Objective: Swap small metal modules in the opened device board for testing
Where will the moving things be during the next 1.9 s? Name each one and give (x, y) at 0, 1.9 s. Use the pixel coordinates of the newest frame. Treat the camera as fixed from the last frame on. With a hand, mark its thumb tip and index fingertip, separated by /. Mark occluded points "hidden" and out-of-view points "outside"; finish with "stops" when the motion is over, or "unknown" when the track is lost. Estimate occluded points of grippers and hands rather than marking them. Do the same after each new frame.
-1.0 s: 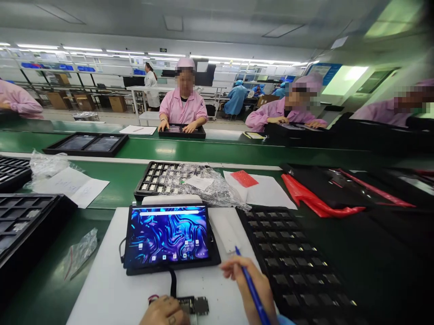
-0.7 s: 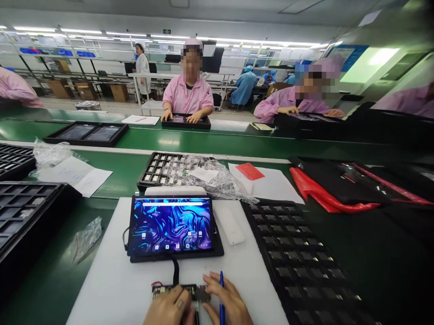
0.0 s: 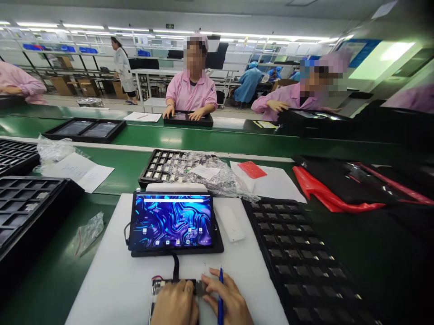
blue pen: (220, 297) (252, 306)
small metal module: (200, 288) (197, 302)
right hand: (208, 291)/(202, 288) (235, 280)/(239, 296)

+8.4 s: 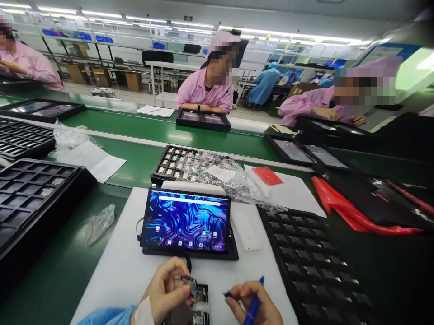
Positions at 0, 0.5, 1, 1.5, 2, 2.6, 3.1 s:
blue pen: hidden (229, 312) (228, 313) (226, 314) (239, 318) outside outside
small metal module: (187, 283) (194, 285) (197, 293) (199, 291) (203, 308) (214, 300) (215, 297)
left hand: (192, 286)/(187, 278) (196, 287)/(195, 278) (192, 295)/(196, 284) (200, 297)/(198, 286) (203, 312)/(202, 307) (199, 310)/(210, 309) (199, 305)/(205, 307)

